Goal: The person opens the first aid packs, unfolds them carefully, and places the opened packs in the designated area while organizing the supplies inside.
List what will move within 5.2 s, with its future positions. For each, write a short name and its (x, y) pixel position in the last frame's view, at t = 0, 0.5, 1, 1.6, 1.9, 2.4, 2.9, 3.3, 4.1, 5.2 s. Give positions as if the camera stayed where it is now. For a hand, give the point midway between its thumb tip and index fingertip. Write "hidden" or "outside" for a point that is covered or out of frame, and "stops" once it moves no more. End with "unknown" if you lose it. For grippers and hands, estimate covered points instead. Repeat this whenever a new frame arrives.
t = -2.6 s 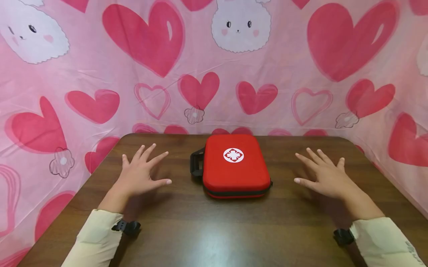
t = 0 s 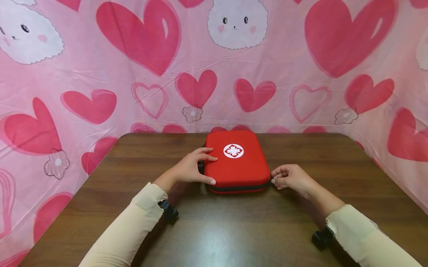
right hand: (273, 181) (275, 186) (272, 195) (268, 184) (274, 174) (275, 168) (274, 171) (268, 179) (269, 181) (266, 176)

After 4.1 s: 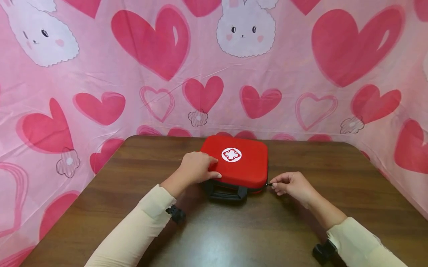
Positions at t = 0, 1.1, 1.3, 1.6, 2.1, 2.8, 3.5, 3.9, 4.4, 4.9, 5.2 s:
left hand: (218, 173) (222, 172) (225, 172) (230, 176) (222, 176) (232, 180) (223, 176) (219, 174) (228, 180) (236, 183) (230, 180)
right hand: (273, 186) (270, 182) (267, 181) (264, 181) (267, 178) (262, 185) (260, 185) (268, 181) (267, 188) (256, 193) (261, 193)

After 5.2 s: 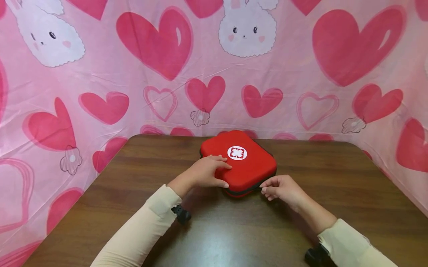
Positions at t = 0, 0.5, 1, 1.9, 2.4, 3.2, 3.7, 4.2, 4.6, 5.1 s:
left hand: (231, 179) (240, 180) (223, 168) (225, 176) (203, 161) (205, 156) (205, 167) (205, 159) (208, 155) (211, 155)
right hand: (262, 191) (257, 198) (258, 198) (260, 195) (278, 169) (274, 166) (276, 151) (273, 165) (272, 175) (270, 180)

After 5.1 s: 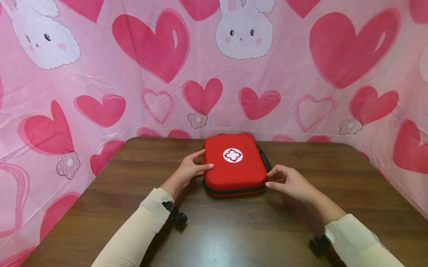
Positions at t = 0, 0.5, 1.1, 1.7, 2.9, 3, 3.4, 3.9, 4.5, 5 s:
red first aid case: (235, 165) (234, 164) (234, 164) (234, 164) (233, 159) (233, 159) (229, 161) (224, 162) (213, 163) (219, 167)
left hand: (209, 157) (217, 165) (228, 182) (225, 181) (218, 169) (216, 168) (204, 163) (192, 158) (160, 151) (157, 163)
right hand: (268, 182) (277, 169) (271, 169) (272, 159) (263, 162) (264, 163) (265, 168) (265, 172) (267, 174) (278, 173)

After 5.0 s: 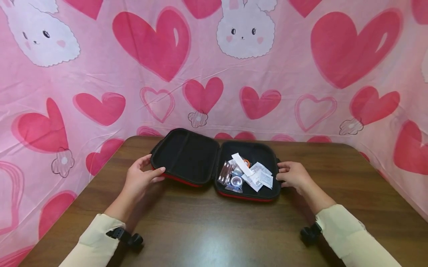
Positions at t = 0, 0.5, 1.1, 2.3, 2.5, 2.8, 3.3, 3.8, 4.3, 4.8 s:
red first aid case: (219, 166) (227, 169) (231, 170) stops
white wrapped bandage strip: (242, 165) (242, 165) (242, 165) (242, 165) (242, 165) (242, 165) (242, 165) (242, 165) (260, 167) (247, 158)
left hand: (157, 162) (169, 180) (168, 181) (174, 168) (177, 164) (197, 158) (233, 155) (252, 156) (254, 157) (239, 152)
right hand: (278, 173) (289, 173) (296, 175) (296, 180) stops

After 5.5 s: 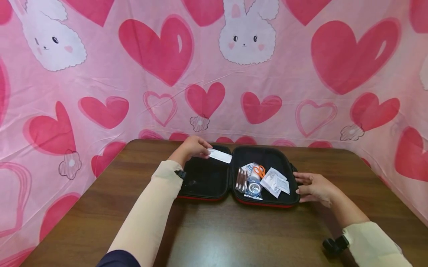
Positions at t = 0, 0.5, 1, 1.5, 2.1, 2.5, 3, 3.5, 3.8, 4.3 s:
white wrapped bandage strip: (219, 156) (204, 155) (183, 158) (190, 163) (199, 166) (204, 171) stops
left hand: (211, 152) (194, 150) (174, 151) (182, 155) (191, 160) (194, 165) (191, 159) (204, 156) (215, 159) (235, 164)

